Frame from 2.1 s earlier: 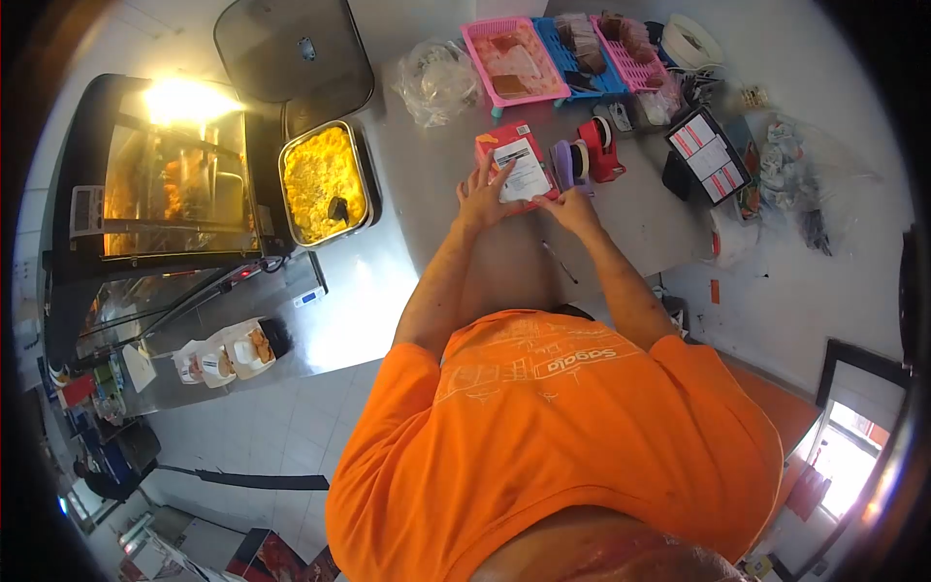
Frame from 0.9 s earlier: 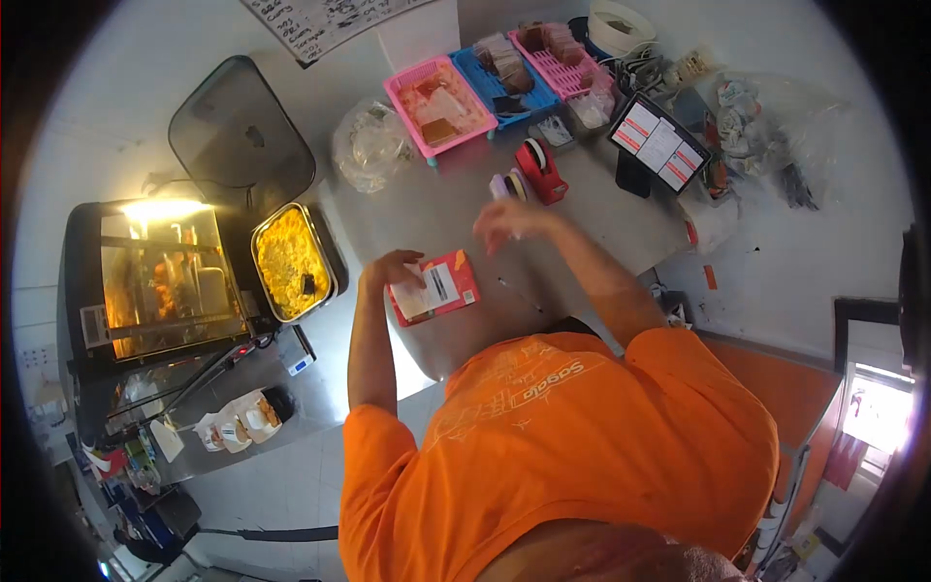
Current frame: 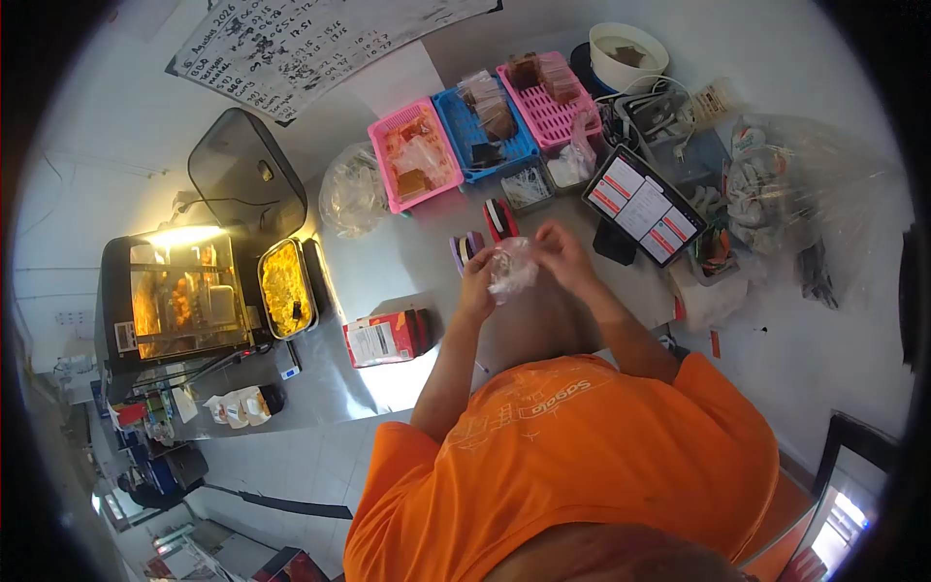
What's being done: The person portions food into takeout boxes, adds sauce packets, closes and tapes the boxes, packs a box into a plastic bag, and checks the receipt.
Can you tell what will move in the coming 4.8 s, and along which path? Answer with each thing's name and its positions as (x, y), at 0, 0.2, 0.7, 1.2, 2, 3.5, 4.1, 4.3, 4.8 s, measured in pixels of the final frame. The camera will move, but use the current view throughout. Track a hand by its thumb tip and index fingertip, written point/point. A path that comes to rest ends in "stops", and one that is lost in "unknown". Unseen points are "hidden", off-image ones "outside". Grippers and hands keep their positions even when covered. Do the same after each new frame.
stack of red takeout boxes with white label: (387, 338) (387, 338) (387, 338) (387, 338) (387, 338) (381, 345) (395, 341) (401, 357) (449, 365)
small clear plastic packet: (511, 269) (523, 276) (478, 319) (492, 327) (430, 322) hidden hidden hidden hidden
pen: (461, 354) (461, 354) (461, 354) (461, 354) (461, 354) (461, 354) (461, 354) (451, 342) (528, 297)
left hand: (496, 258)/(499, 242) (516, 272)/(520, 250) (487, 326)/(486, 315) (492, 324)/(498, 315) (435, 317)/(448, 306) (366, 348)/(367, 340) (381, 323)/(396, 326) (383, 365)/(390, 351) (438, 377)/(438, 365)
right hand: (529, 250)/(540, 250) (518, 245)/(526, 240) (581, 155)/(581, 154) (583, 158)/(586, 146) (452, 349)/(446, 344) (349, 341)/(343, 308) (401, 365)/(414, 357) (437, 354)/(453, 336) (515, 293)/(525, 294)

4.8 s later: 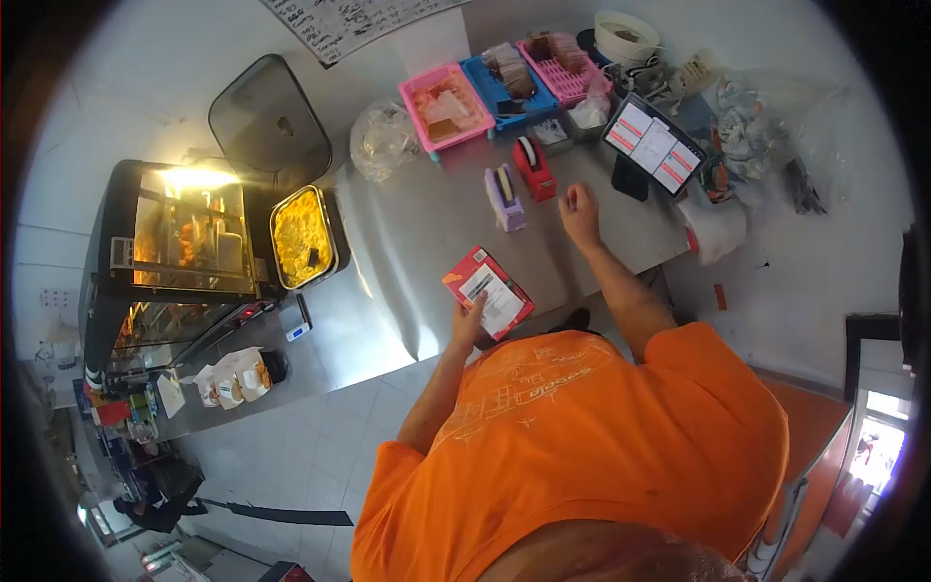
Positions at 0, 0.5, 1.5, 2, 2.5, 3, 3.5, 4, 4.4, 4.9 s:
stack of red takeout boxes with white label: (487, 292) (587, 248) (609, 232) stops
clear plastic carrier bag: hidden hidden (734, 224) (647, 226) (584, 243) (472, 315) (452, 282) (427, 308) (431, 302) (458, 333)
left hand: (482, 294)/(478, 289) (592, 245)/(578, 241) (580, 239)/(561, 238) (649, 245)/(654, 237) (514, 285)/(535, 275) (446, 313)/(448, 309) (393, 309)/(391, 325) (392, 297)/(383, 296) (368, 297)/(367, 286) (428, 388)/(437, 386)
right hand: (562, 196)/(571, 195) (671, 195)/(677, 191) (767, 217)/(762, 213) (688, 203)/(682, 205) (708, 203)/(687, 184) (544, 261)/(556, 246) (503, 265)/(512, 268) (462, 291)/(457, 267) (499, 271)/(489, 253) (511, 344)/(509, 349)

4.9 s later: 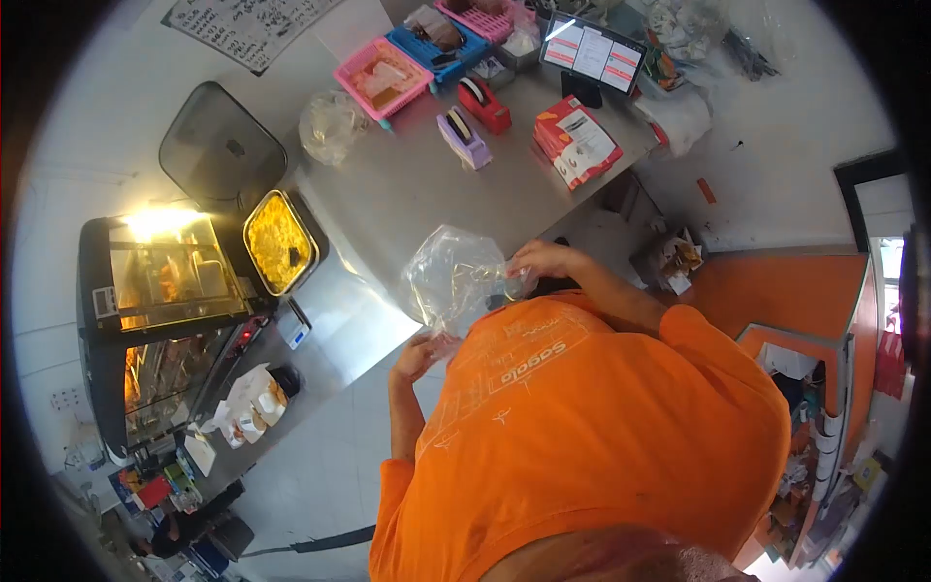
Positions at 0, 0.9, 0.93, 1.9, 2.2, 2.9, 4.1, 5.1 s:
stack of red takeout boxes with white label: (576, 143) (576, 143) (576, 143) (578, 139) (563, 159) (436, 218) (433, 232) (445, 250)
clear plastic carrier bag: (455, 276) (474, 244) (481, 237) (446, 211) (446, 211) (447, 261) (434, 243) (430, 250)
left hand: (441, 341)/(450, 336) (426, 257)/(435, 261) (427, 254)/(437, 259) (553, 154)/(546, 156) (554, 172)/(535, 164) (433, 277)/(450, 270) (432, 291)/(434, 297) (343, 280)/(355, 273)
right hand: (511, 268)/(511, 274) (490, 225)/(478, 208) (488, 232)/(474, 216) (579, 121)/(571, 136) (579, 136)/(566, 146) (449, 213)/(454, 193) (411, 181)/(419, 173) (404, 195)/(415, 194)

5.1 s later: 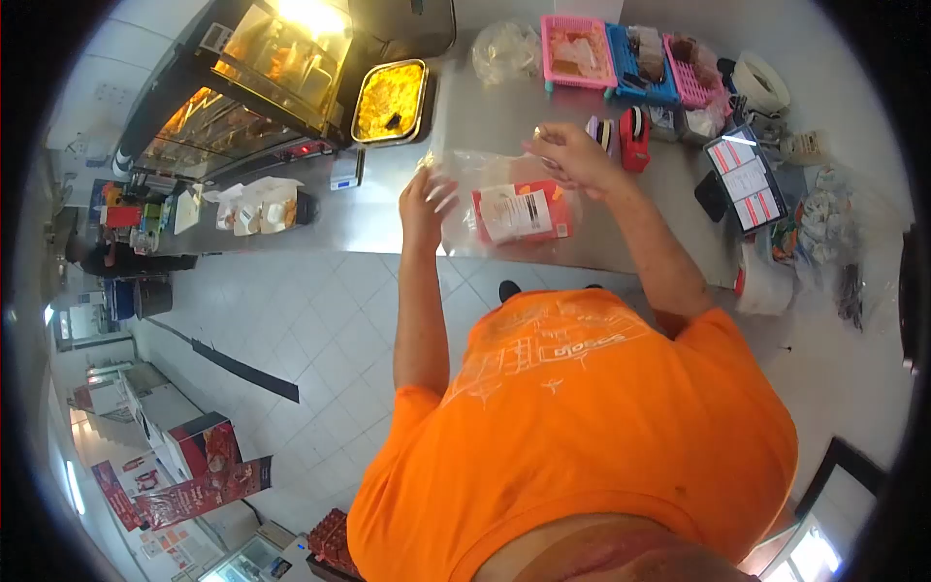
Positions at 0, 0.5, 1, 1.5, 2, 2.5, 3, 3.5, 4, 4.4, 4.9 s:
stack of red takeout boxes with white label: (521, 212) (515, 204) (518, 219) (563, 210) (624, 202) (567, 191) (550, 210) stops
clear plastic carrier bag: (506, 204) (507, 204) (514, 195) (547, 195) (597, 183) (547, 185) (532, 206) stops
left hand: (425, 168)/(438, 171) (460, 177)/(434, 171) (525, 201)/(519, 180) (535, 179)/(548, 174) (576, 109)/(589, 122) (555, 161)/(555, 157) (534, 190)/(518, 187) (534, 186)/(517, 183) (541, 183)/(528, 185) (532, 190)/(517, 189) (538, 192)/(529, 171)
right hand: (528, 148)/(536, 155) (567, 149)/(563, 125) (511, 212)/(528, 184) (500, 213)/(501, 186) (629, 248)/(680, 219) (726, 206)/(743, 196) (757, 209)/(773, 199) (764, 212)/(782, 207) (746, 220)/(758, 210) (743, 219)/(754, 208) (755, 214)/(767, 202)

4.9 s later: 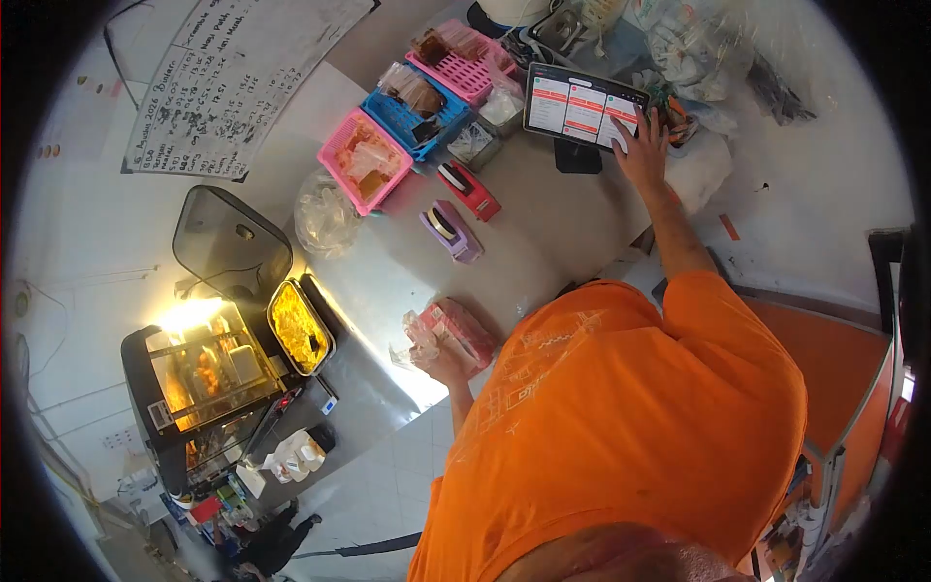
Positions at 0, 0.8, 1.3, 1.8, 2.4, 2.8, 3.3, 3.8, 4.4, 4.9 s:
stack of red takeout boxes with white label: (454, 335) (454, 335) (454, 335) (452, 339) (482, 309) (482, 310) (485, 310) stops
clear plastic carrier bag: (444, 336) (444, 336) (444, 336) (442, 341) (471, 312) (478, 312) stops
thin white zip tie: hidden hidden hidden hidden hidden (457, 270) (464, 296) (467, 299) (459, 295) (459, 294)
left hand: (434, 333)/(413, 326) (434, 335)/(419, 330) (433, 332)/(425, 334) (438, 347)/(435, 341) (472, 321)/(467, 319) (462, 329)/(462, 318) (469, 334)/(468, 324) (469, 334)/(468, 330) (466, 324)/(469, 315) (466, 324)/(469, 314)
right hand: (617, 141)/(616, 118) (611, 129)/(613, 105) (603, 140)/(598, 114) (572, 142)/(567, 121) (453, 142)/(455, 140) (468, 283)/(465, 284) (473, 310)/(476, 310) (482, 315)/(484, 315) (465, 307)/(466, 308) (467, 306)/(469, 308)

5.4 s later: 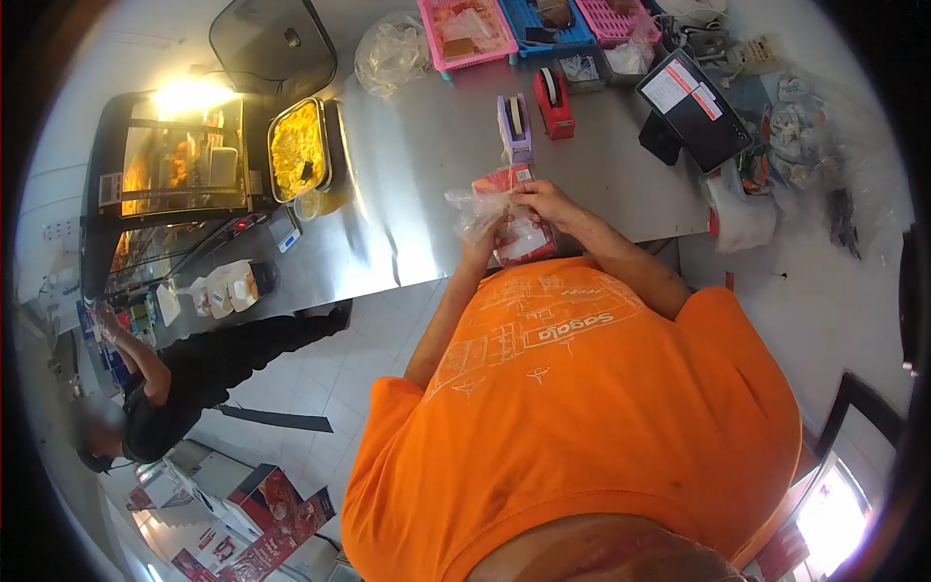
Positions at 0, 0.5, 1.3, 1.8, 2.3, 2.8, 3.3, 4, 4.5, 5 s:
stack of red takeout boxes with white label: (515, 215) (514, 215) (491, 205) (500, 210) stops
clear plastic carrier bag: (503, 217) (503, 216) (485, 200) (496, 201) stops
white paper receipt: hidden hidden hidden (700, 563) (700, 563) (700, 563) (700, 563) (700, 563) (698, 560) (612, 386)
left hand: (501, 214)/(505, 209) (502, 213)/(509, 216) (483, 217)/(483, 204) (588, 353)/(585, 335) (646, 456)/(657, 439) (634, 440)/(639, 422) (638, 444)/(644, 428) (634, 442)/(639, 426) (633, 456)/(640, 439) (624, 416)/(634, 396)
right hand: (512, 198)/(509, 201) (512, 220)/(516, 219) (529, 208)/(535, 202) (682, 575)/(685, 571) outside outside outside outside (685, 579)/outside (636, 407)/(640, 413)

